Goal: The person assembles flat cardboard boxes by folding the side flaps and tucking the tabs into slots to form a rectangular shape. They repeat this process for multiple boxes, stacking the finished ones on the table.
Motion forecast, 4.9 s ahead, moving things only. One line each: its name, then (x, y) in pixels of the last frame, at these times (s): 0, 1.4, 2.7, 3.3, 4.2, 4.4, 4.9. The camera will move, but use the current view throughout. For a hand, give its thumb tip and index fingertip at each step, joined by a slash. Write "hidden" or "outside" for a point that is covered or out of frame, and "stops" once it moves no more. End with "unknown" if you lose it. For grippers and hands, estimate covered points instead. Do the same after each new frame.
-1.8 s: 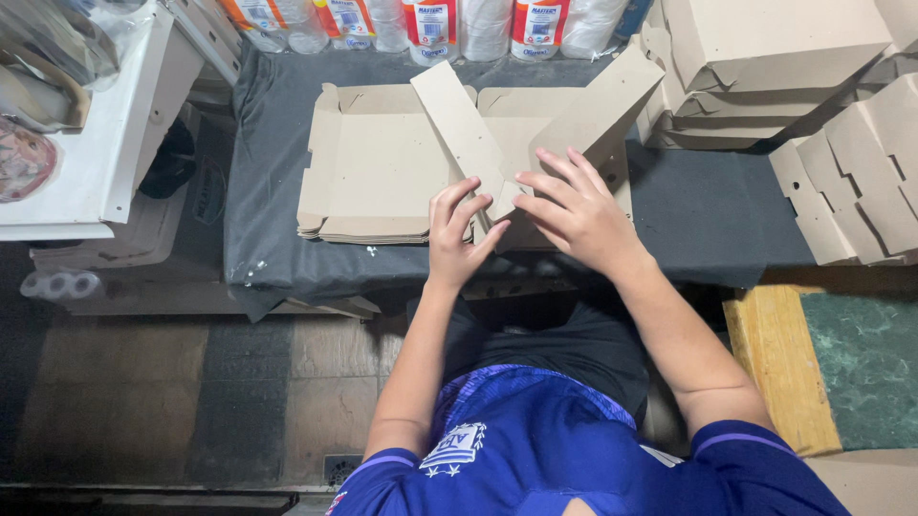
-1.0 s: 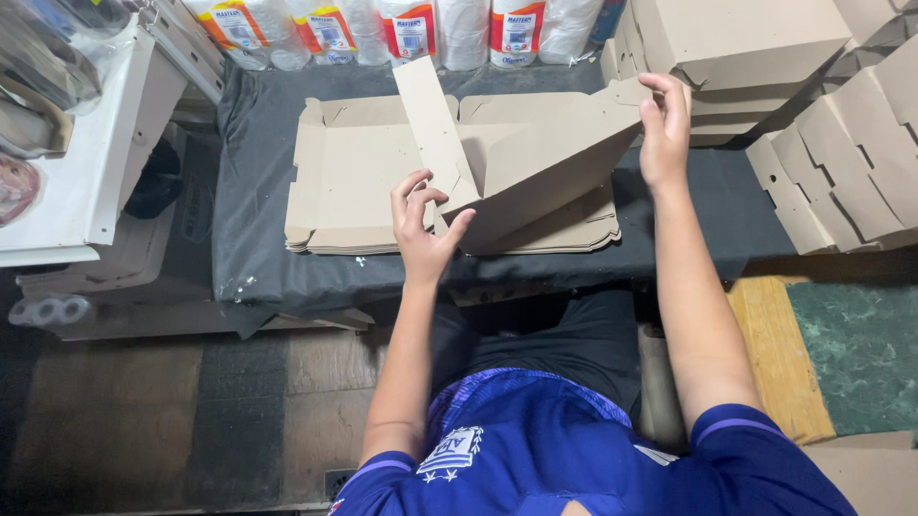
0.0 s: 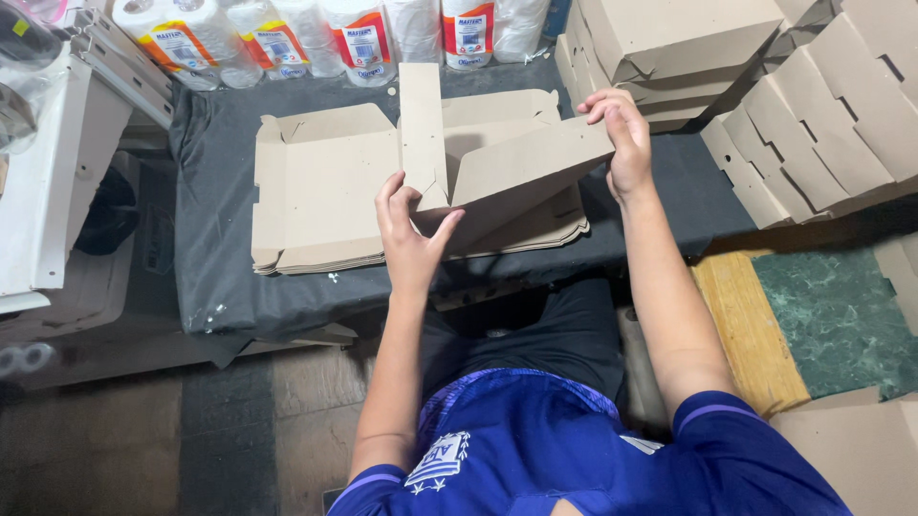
brown cardboard pizza box: (491, 165) (479, 197) (458, 184) (460, 199) (488, 198) (484, 189) (474, 176)
left hand: (458, 210)/(421, 199) (464, 267)/(430, 266) (407, 257)/(392, 221) (467, 283)/(447, 251) (468, 277)/(464, 255) (457, 260)/(416, 229) (486, 250)/(478, 219)
right hand: (609, 105)/(591, 123) (601, 192)/(602, 188) (607, 129)/(600, 101) (615, 153)/(589, 140) (635, 184)/(652, 166) (615, 178)/(620, 166) (563, 163)/(550, 167)

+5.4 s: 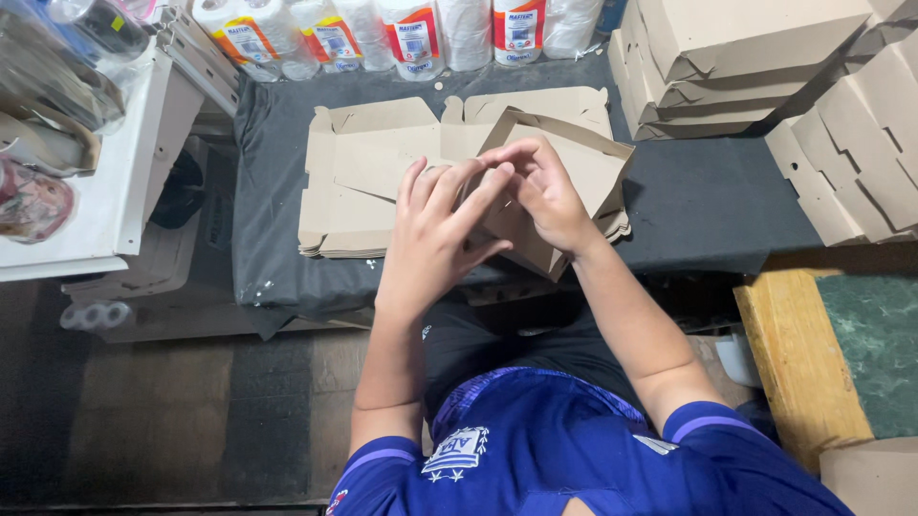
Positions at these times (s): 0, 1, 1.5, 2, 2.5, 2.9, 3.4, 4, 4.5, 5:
brown cardboard pizza box: (499, 179) (478, 169) (472, 168) (468, 167) (469, 169) (473, 181) (481, 182) (503, 180) (537, 172) (556, 192)
left hand: (511, 247)/(508, 168) (443, 247)/(420, 184) (446, 263)/(430, 222) (449, 277)/(440, 211) (446, 255)/(427, 192) (457, 253)/(435, 181) (483, 263)/(470, 193) (483, 227)/(464, 160) (459, 171)/(425, 132) (490, 194)/(475, 182)
right hand: (509, 174)/(500, 153) (451, 196)/(445, 206) (445, 198)/(436, 197) (444, 204)/(435, 206) (456, 206)/(446, 197) (475, 218)/(465, 205) (489, 228)/(484, 212) (524, 194)/(514, 178) (624, 159)/(618, 149) (636, 198)/(660, 182)

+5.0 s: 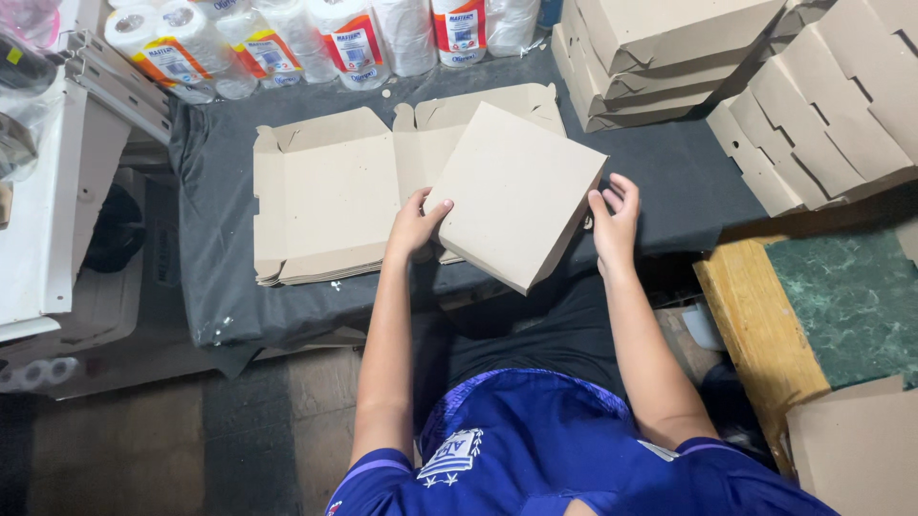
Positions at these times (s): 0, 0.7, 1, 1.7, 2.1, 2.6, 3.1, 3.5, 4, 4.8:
brown cardboard pizza box: (516, 193) (540, 203) (556, 195) (563, 196) (565, 196) (562, 215) (509, 180) (538, 138) (605, 153) (650, 79)
left hand: (451, 202)/(435, 190) (472, 244)/(457, 193) (486, 247)/(461, 174) (497, 248)/(468, 187) (503, 243)/(472, 185) (495, 243)/(471, 186) (438, 211)/(419, 186) (481, 214)/(440, 185) (503, 184)/(497, 164) (552, 149)/(532, 106)
right hand: (594, 193)/(615, 175) (592, 168)/(633, 169) (620, 190)/(654, 164) (631, 203)/(657, 165) (646, 199)/(658, 163) (624, 189)/(659, 161) (626, 215)/(632, 164) (600, 204)/(627, 163) (697, 173)/(699, 149) (736, 151)/(744, 120)

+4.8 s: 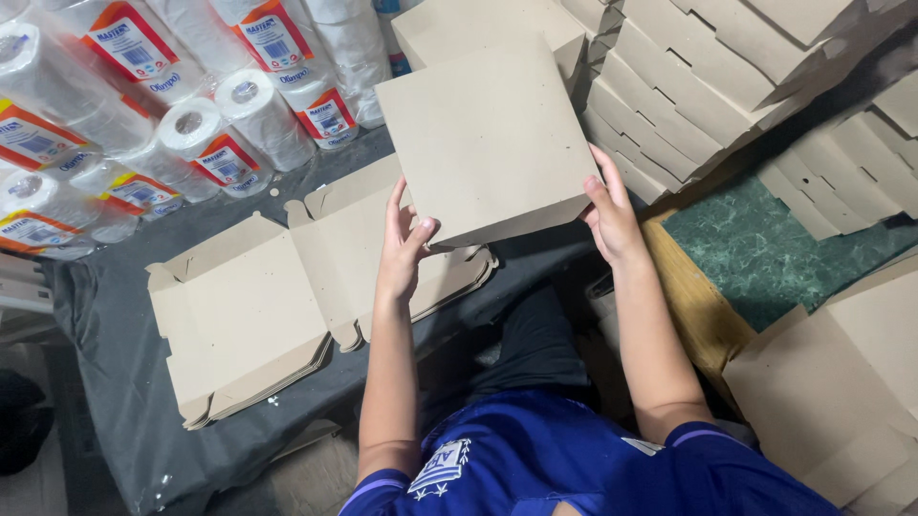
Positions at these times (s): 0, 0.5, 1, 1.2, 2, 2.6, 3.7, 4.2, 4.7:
brown cardboard pizza box: (488, 143) (468, 69) (475, 33) (482, 29) (494, 40) stops
left hand: (430, 220)/(404, 181) (422, 130)/(391, 111) (464, 91)/(403, 61) (467, 89)/(417, 63) (464, 236)/(453, 219) (439, 303)/(441, 279) (405, 285)/(411, 278) (411, 284)/(415, 277) (431, 277)/(412, 248)
right hand: (589, 175)/(589, 144) (551, 189)/(573, 145) (548, 206)/(551, 177) (549, 208)/(550, 182) (497, 227)/(490, 210) (486, 248)/(479, 239) (438, 253)/(435, 230) (438, 242)/(440, 237) (431, 241)/(432, 233)

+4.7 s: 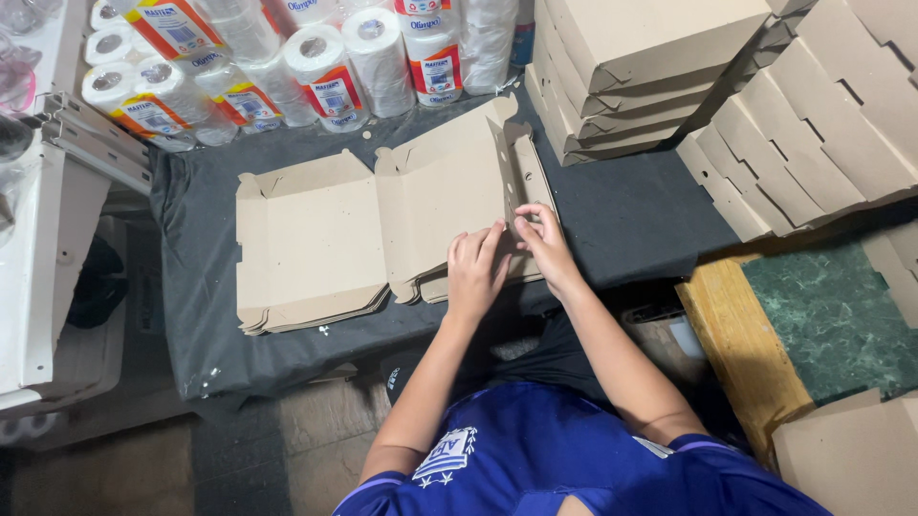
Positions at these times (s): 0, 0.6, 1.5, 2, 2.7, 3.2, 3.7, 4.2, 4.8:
left hand: (508, 253)/(501, 220) (478, 255)/(448, 236) (468, 280)/(443, 268) (475, 271)/(451, 254) (413, 291)/(407, 281) (403, 289)/(401, 285) (378, 305)/(376, 287) (366, 294)/(373, 287) (354, 287)/(358, 277)
right hand: (518, 218)/(519, 210) (514, 144)/(503, 139) (420, 123)/(414, 120) (445, 124)/(431, 122) (492, 136)/(500, 127) (517, 205)/(505, 215) (540, 213)/(493, 216) (426, 260)/(430, 250) (434, 227)/(437, 232)

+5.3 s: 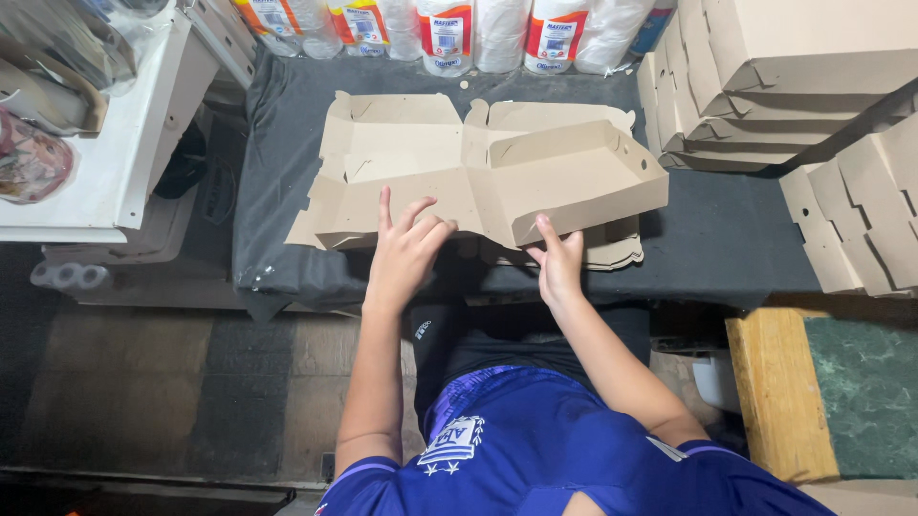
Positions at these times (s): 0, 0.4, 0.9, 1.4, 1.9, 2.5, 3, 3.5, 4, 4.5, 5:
brown cardboard pizza box: (480, 198) (488, 215) (501, 209) (518, 191) (522, 172) (526, 164) (517, 161) (493, 150) (541, 115) (511, 102) (504, 146)
left hand: (444, 233)/(451, 230) (454, 217)/(457, 217) (466, 182)/(477, 161) (534, 231)/(534, 196) (536, 240)/(544, 211) (533, 234)/(536, 204) (547, 231)/(531, 179) (492, 172)/(471, 130) (371, 151)/(356, 102) (388, 150)/(392, 122) (412, 191)/(417, 173)
right hand: (537, 213)/(563, 208) (578, 205)/(627, 174) (554, 206)/(572, 173) (557, 214)/(574, 179) (550, 239)/(574, 192) (557, 229)/(580, 194) (567, 212)/(600, 177) (566, 226)/(584, 195) (559, 233)/(564, 196) (600, 231)/(621, 172) (583, 207)/(591, 194)

